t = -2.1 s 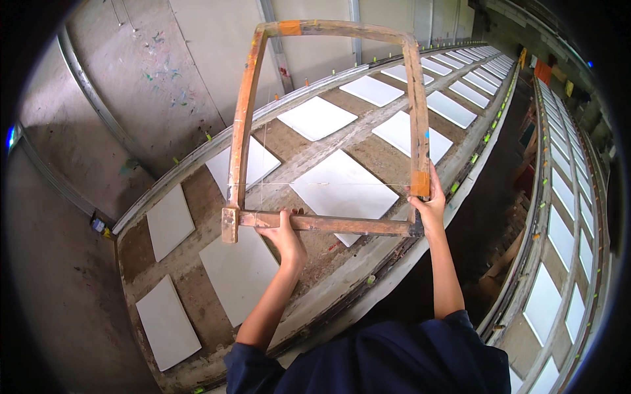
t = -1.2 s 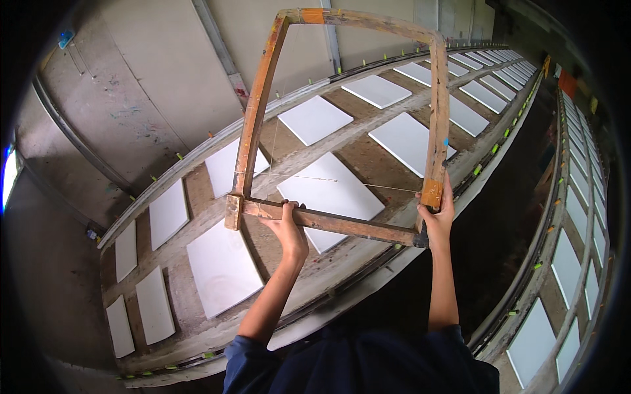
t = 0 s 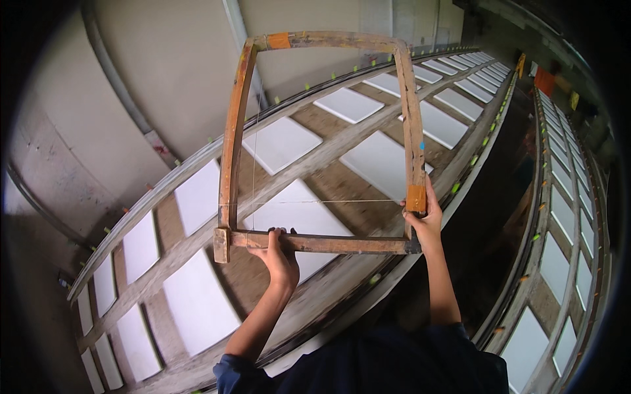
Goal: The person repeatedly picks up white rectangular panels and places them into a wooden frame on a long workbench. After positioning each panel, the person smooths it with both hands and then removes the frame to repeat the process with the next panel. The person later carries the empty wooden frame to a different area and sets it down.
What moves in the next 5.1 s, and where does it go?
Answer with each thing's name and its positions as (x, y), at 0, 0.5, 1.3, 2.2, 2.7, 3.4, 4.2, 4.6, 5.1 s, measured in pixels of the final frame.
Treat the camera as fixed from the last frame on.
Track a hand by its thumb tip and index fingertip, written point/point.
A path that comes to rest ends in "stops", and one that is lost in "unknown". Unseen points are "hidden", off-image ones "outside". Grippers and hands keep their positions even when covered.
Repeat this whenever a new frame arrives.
empty wooden frame with guide strings: (323, 141) (423, 102) (466, 83) (489, 74) (492, 67) (501, 65) (504, 62) (510, 62) (510, 63)
left hand: (278, 229)/(253, 230) (390, 159)/(357, 165) (451, 114)/(433, 117) (482, 92)/(471, 91) (489, 84)/(478, 84) (499, 76)/(492, 76) (506, 73)/(498, 70) (509, 70)/(502, 66) (510, 70)/(502, 67)
right hand: (406, 212)/(423, 174) (472, 164)/(482, 139) (498, 125)/(502, 111) (510, 105)/(513, 96) (513, 94)/(514, 86) (516, 88)/(517, 81) (517, 80)/(517, 75) stops

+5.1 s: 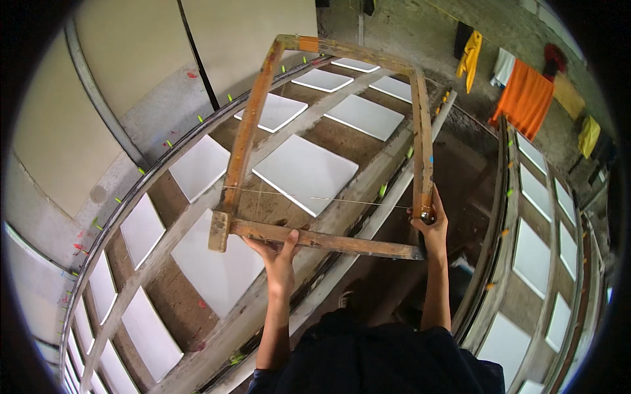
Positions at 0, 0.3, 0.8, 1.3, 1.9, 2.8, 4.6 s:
empty wooden frame with guide strings: (335, 144) (367, 104) (425, 66) (447, 58) (457, 45) (485, 54) (537, 124)
left hand: (294, 231)/(243, 226) (343, 171)/(294, 172) (410, 107)/(380, 105) (434, 81)/(409, 79) (445, 59)/(427, 59) (466, 58)/(453, 53) (532, 111)/(533, 111)
right hand: (414, 219)/(432, 184) (434, 165)/(444, 138) (466, 115)/(471, 99) (475, 101)/(481, 91) (491, 70)/(493, 68) (501, 82)/(504, 81) (553, 141)/(554, 145)

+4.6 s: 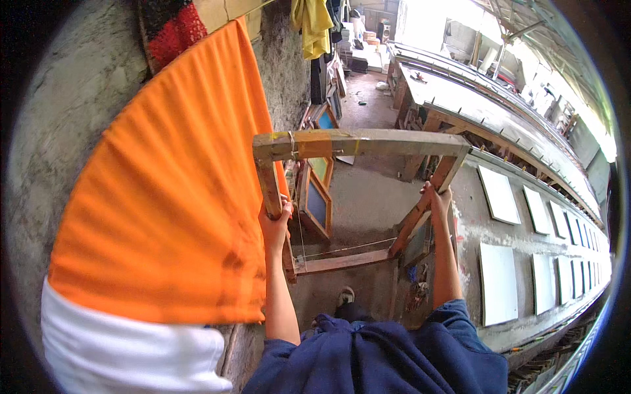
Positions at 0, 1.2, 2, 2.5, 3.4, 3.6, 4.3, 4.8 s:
empty wooden frame with guide strings: (350, 204) (376, 99) (370, 72) (373, 64) (359, 57) (354, 59) (347, 75) (344, 84)
left hand: (288, 201)/(284, 197) (337, 92)/(335, 94) (345, 65)/(343, 65) (349, 62)/(346, 62) (343, 58)/(338, 56) (343, 61)/(338, 60) (344, 78)/(340, 77) (341, 86)/(337, 86)
right hand: (428, 180)/(431, 177) (407, 87)/(413, 87) (393, 69)/(397, 67) (391, 59)/(397, 58) (367, 53)/(369, 52) (359, 55)/(359, 54) (347, 72)/(346, 71) (344, 81)/(343, 81)

